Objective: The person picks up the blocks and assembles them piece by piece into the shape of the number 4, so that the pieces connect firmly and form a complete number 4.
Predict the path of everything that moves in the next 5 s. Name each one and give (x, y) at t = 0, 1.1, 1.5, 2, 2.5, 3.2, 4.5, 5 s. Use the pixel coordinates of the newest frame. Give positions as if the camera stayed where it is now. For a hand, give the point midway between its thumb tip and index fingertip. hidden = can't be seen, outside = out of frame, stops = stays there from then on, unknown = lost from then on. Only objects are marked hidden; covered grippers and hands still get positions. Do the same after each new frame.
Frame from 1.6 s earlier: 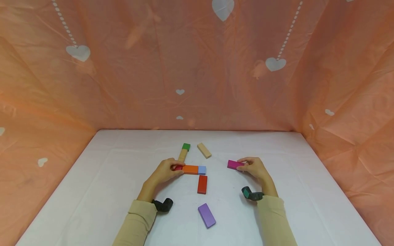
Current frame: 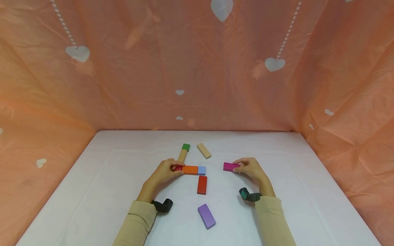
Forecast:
magenta rectangular block: (231, 167) (228, 168) (227, 169) (226, 169) (225, 169) (221, 170) (219, 171) (217, 171)
right hand: (231, 167) (228, 168) (227, 168) (226, 168) (225, 168) (221, 169) (219, 170) (217, 170)

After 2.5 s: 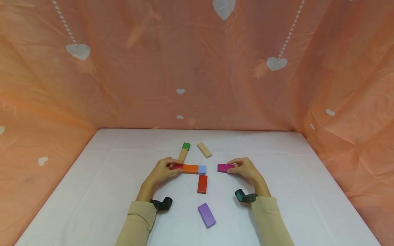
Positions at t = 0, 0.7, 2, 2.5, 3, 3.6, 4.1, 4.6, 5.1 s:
magenta rectangular block: (225, 168) (222, 169) (219, 170) (217, 170) stops
right hand: (225, 168) (222, 168) (219, 169) (217, 170) (216, 170) stops

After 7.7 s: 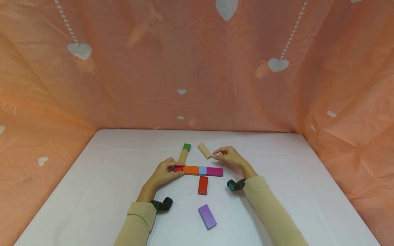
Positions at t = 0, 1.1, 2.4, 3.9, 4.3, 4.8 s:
right hand: (211, 156) (205, 148) stops

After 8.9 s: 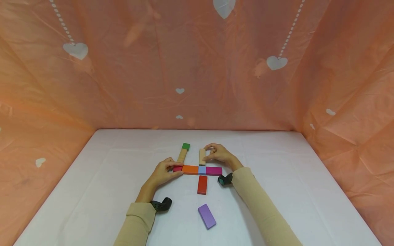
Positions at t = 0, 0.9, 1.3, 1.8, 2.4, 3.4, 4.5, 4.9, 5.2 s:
right hand: (202, 155) (202, 156) (201, 157) (202, 155) (205, 154) (204, 162) (202, 182) (202, 185) (201, 186)

